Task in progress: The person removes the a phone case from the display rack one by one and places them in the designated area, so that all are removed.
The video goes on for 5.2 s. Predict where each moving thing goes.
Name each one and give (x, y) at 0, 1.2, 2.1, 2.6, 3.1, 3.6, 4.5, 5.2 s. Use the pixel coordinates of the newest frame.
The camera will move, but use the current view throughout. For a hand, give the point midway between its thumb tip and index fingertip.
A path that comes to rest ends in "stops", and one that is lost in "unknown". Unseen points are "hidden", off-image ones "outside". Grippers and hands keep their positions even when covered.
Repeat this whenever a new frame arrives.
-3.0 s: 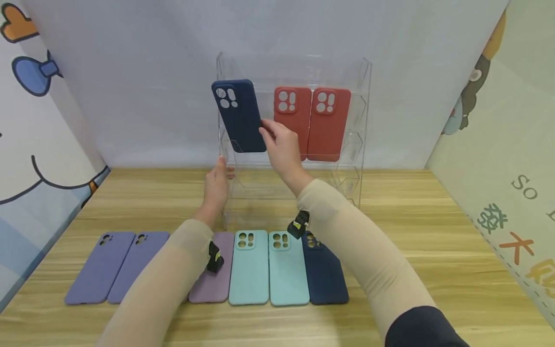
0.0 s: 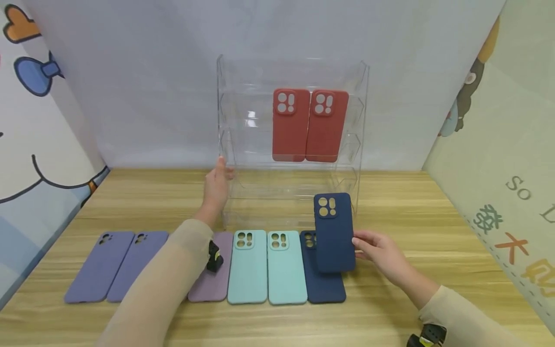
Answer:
navy blue phone case: (334, 232) (363, 259) (358, 263) stops
right hand: (343, 233) (368, 258) (363, 259) (362, 259) (359, 257) (349, 226) (336, 124) (331, 125)

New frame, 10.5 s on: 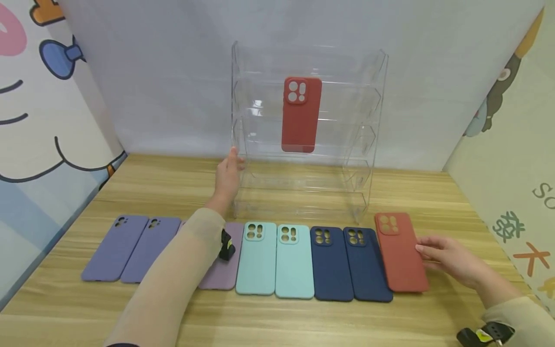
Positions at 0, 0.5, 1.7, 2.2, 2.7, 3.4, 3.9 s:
red phone case: (401, 252) (408, 260) (403, 263) (396, 266) stops
right hand: (401, 242) (407, 249) (404, 244) (382, 214) (343, 165) (322, 117) (314, 116)

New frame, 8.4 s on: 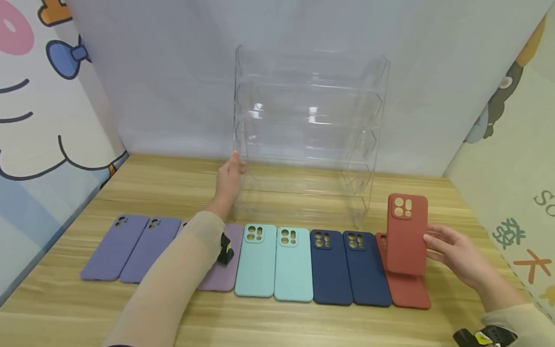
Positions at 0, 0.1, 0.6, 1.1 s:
red phone case: (407, 234) (412, 236) (427, 250) hidden
right hand: (413, 228) (417, 230) (432, 242) unknown

